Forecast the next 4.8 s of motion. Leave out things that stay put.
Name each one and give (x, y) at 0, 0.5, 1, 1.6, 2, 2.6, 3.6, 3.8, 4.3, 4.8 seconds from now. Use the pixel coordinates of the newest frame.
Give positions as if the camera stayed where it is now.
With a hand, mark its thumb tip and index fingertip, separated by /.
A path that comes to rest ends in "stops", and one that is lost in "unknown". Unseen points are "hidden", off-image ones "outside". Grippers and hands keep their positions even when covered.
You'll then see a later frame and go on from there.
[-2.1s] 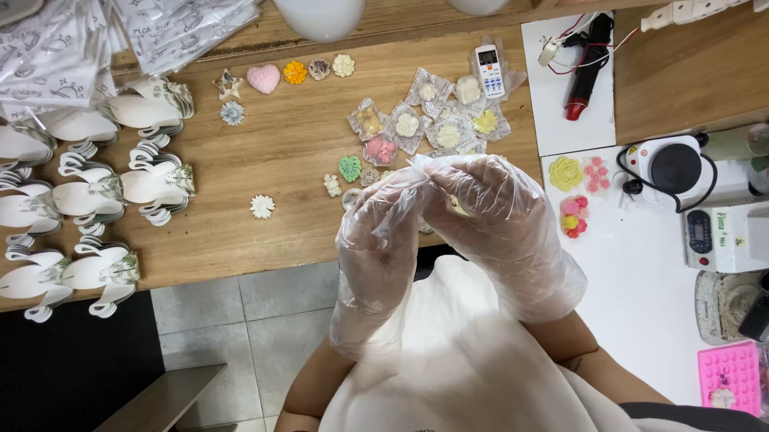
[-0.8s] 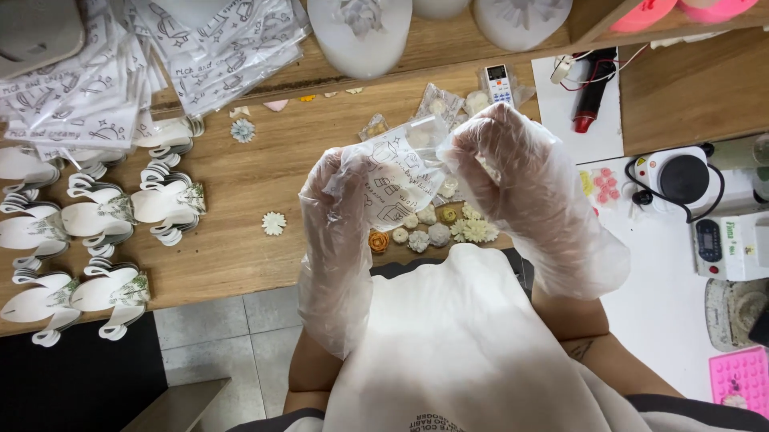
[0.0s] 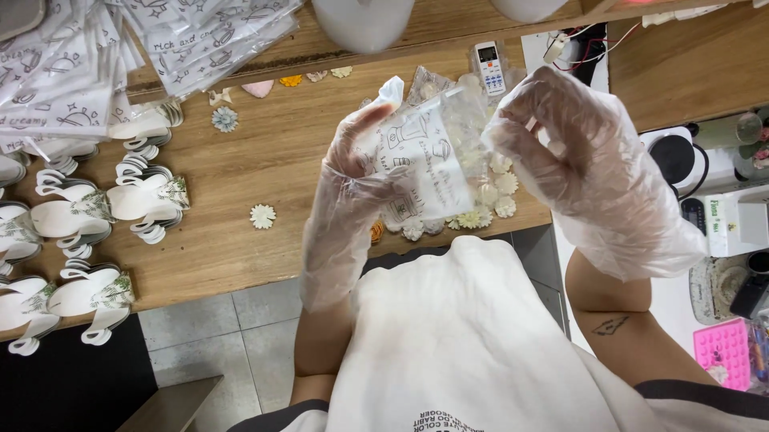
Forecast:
cream daisy-shaped wax piece: hidden hidden (381, 184) (384, 193) (406, 175) (401, 183) (431, 187) (430, 196) (412, 202) (403, 217)
small printed plastic bag: (423, 158) (432, 159) (403, 195) (405, 199) (410, 180) (411, 187) (344, 194) (339, 204) (338, 215) (336, 220)
left hand: (403, 193)/(390, 109) (363, 151)/(468, 147) (337, 177)/(350, 108) (351, 171)/(335, 98) (384, 172)/(349, 113) (368, 174)/(386, 167) (307, 179)/(323, 173) (303, 190)/(319, 183) (303, 199)/(317, 194) (298, 209)/(318, 203)
right hand: (494, 129)/(511, 128) (475, 186)/(468, 179) (485, 197)/(492, 180) (435, 219)/(439, 213) (430, 199)/(426, 164) (423, 217)/(415, 158) (438, 207)/(440, 176) (440, 212)/(435, 185) (424, 219)/(415, 184) (409, 240)/(397, 195)

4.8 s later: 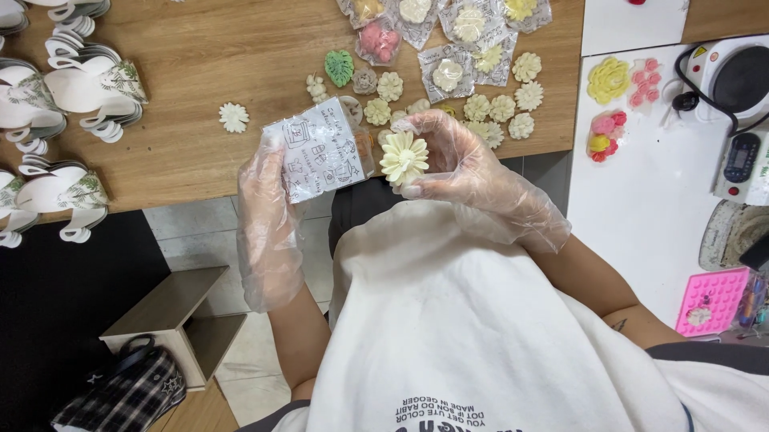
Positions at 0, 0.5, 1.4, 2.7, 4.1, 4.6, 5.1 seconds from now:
cream daisy-shaped wax piece: (404, 157) (394, 157) (364, 168) (324, 199) (261, 132) (248, 137) (248, 137)
small printed plastic bag: (321, 149) (320, 151) (371, 112) (391, 131) (282, 214) (294, 201) (352, 152)
left hand: (270, 134)/(298, 125) (275, 135)/(300, 125) (318, 124)/(353, 110) (397, 182)/(383, 147) (280, 237)/(285, 222) (272, 219)/(286, 203) (327, 156)/(340, 153)
right hand: (408, 189)/(400, 125) (403, 175)/(384, 120) (372, 186)/(360, 175) (342, 224)/(337, 207) (244, 138)/(247, 134) (284, 152)/(298, 157) (360, 133)/(360, 133)

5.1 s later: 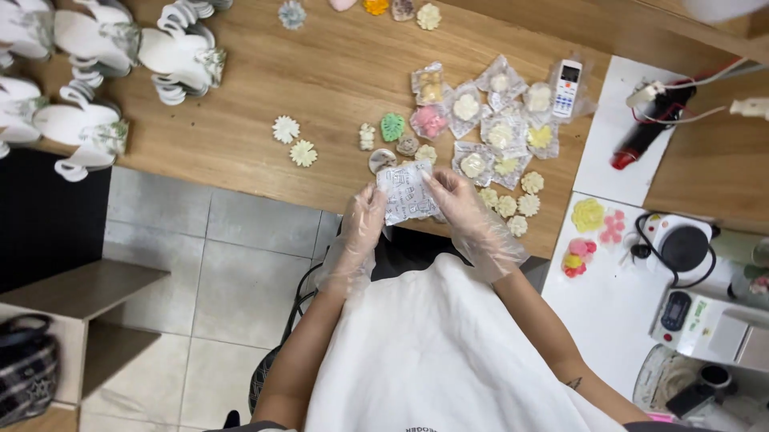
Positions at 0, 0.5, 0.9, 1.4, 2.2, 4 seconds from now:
small printed plastic bag: (406, 192) (433, 185) (421, 191) (402, 199) (544, 135) hidden
left hand: (383, 190)/(390, 190) (412, 181)/(419, 179) (412, 179)/(413, 172) (370, 158)/(375, 163) unknown
right hand: (425, 177)/(419, 178) (462, 164)/(462, 177) (443, 163)/(438, 169) (425, 178)/(426, 170) (650, 15)/(610, 76) unknown

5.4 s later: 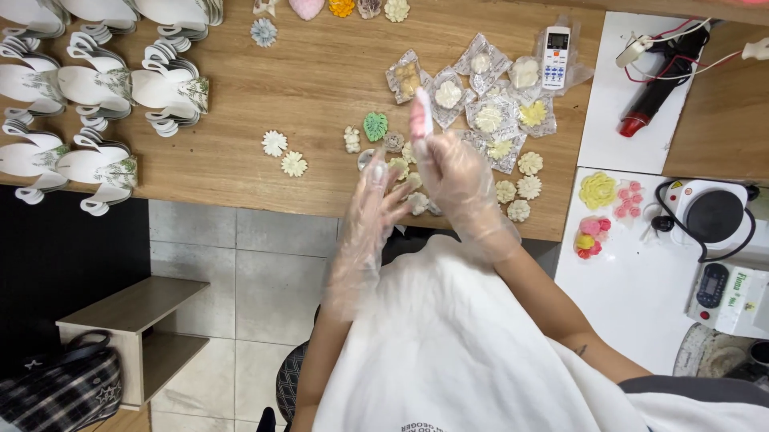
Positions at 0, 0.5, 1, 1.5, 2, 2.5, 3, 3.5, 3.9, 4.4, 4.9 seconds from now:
pink molded wax piece: (418, 118) (416, 174) (431, 200) (431, 176) (435, 178) (412, 167) (404, 173) (401, 184) (397, 190) (408, 201) (406, 188)
small printed plastic bag: (422, 120) (406, 171) (419, 196) (424, 173) (431, 172) (415, 161) (406, 163) (407, 172) (405, 177) (417, 192) (417, 179)
left hand: (382, 172)/(376, 152) (413, 197)/(416, 142) (419, 218)/(421, 179) (424, 207)/(420, 186) (439, 209)/(420, 157) (409, 187)/(380, 133) (420, 189)/(400, 147) (423, 194)/(409, 146) (421, 200)/(406, 152) (417, 217)/(411, 169) (417, 205)/(400, 155)
right hand: (417, 150)/(426, 155) (465, 160)/(474, 141) (451, 151)/(435, 136) (470, 128)/(467, 130) (469, 141)/(465, 146) (462, 162)/(463, 160) (445, 169)/(450, 142) (445, 175)/(444, 163) (447, 174)/(444, 169) (480, 137)/(489, 140) (476, 152)/(503, 117)

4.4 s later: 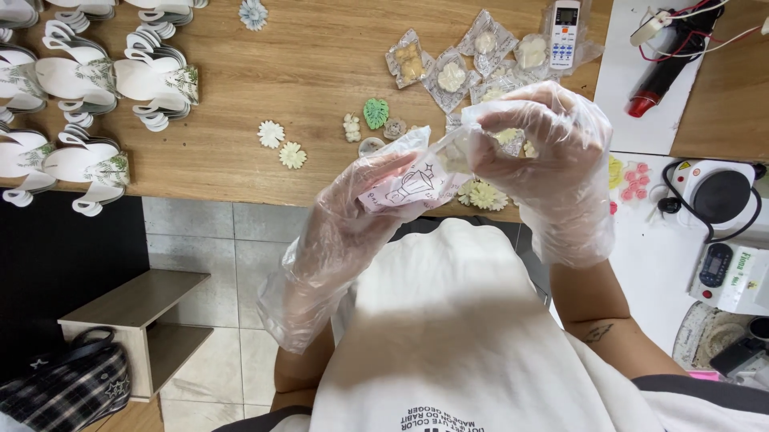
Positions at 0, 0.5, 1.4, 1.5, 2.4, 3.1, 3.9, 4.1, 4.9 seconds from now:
pink molded wax piece: (402, 191) (403, 177) (425, 147) (430, 153) (411, 175) (396, 195) (423, 115) (408, 101) (423, 104)
small printed plastic bag: (412, 181) (409, 167) (427, 154) (428, 156) (420, 170) (400, 194) (280, 193) (291, 190) (354, 128)
left hand: (413, 207)/(404, 157) (412, 195)/(393, 143) (422, 193)/(439, 164) (422, 190)/(444, 164) (369, 155)/(378, 156) (368, 171)/(383, 180) (241, 199)/(256, 200) (254, 198)/(268, 193) (316, 147)/(328, 140)
right hand: (475, 121)/(484, 124) (471, 137)/(499, 99) (480, 141)/(450, 129) (472, 145)/(441, 129) (433, 199)/(432, 154) (409, 208)/(405, 172) (414, 127)/(425, 107) (397, 111)/(406, 93) (372, 155)/(366, 156)

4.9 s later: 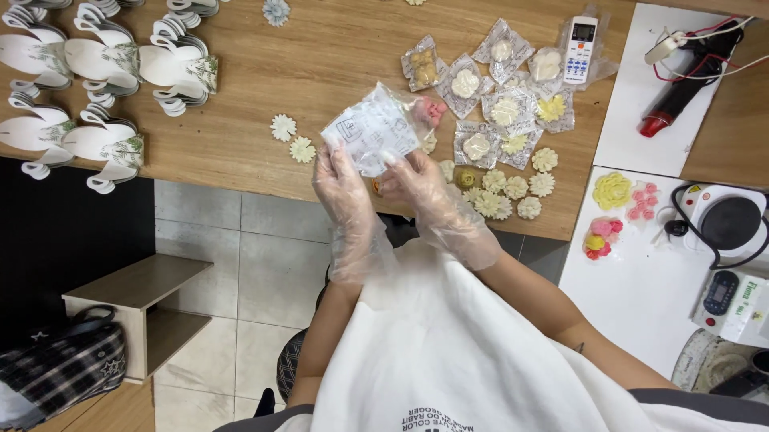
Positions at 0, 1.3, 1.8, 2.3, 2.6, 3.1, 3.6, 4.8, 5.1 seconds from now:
small printed plastic bag: (374, 130) (411, 132) (421, 150) (419, 148) (422, 142) (419, 147) (422, 169) (417, 176) (413, 182)
left hand: (335, 146)/(347, 140) (395, 158)/(387, 135) (415, 147)/(410, 134) (389, 132)/(393, 129) (391, 134)/(392, 129) (391, 140)/(394, 137) (407, 157)/(390, 105) (390, 155)/(387, 150) (374, 151)/(376, 154)
right hand: (390, 157)/(383, 158) (423, 179)/(414, 172) (430, 144)/(432, 135) (446, 137)/(447, 139) (445, 136)/(445, 128) (466, 131)/(487, 89) (441, 145)/(438, 108) (433, 143)/(436, 122) (432, 146)/(422, 130)

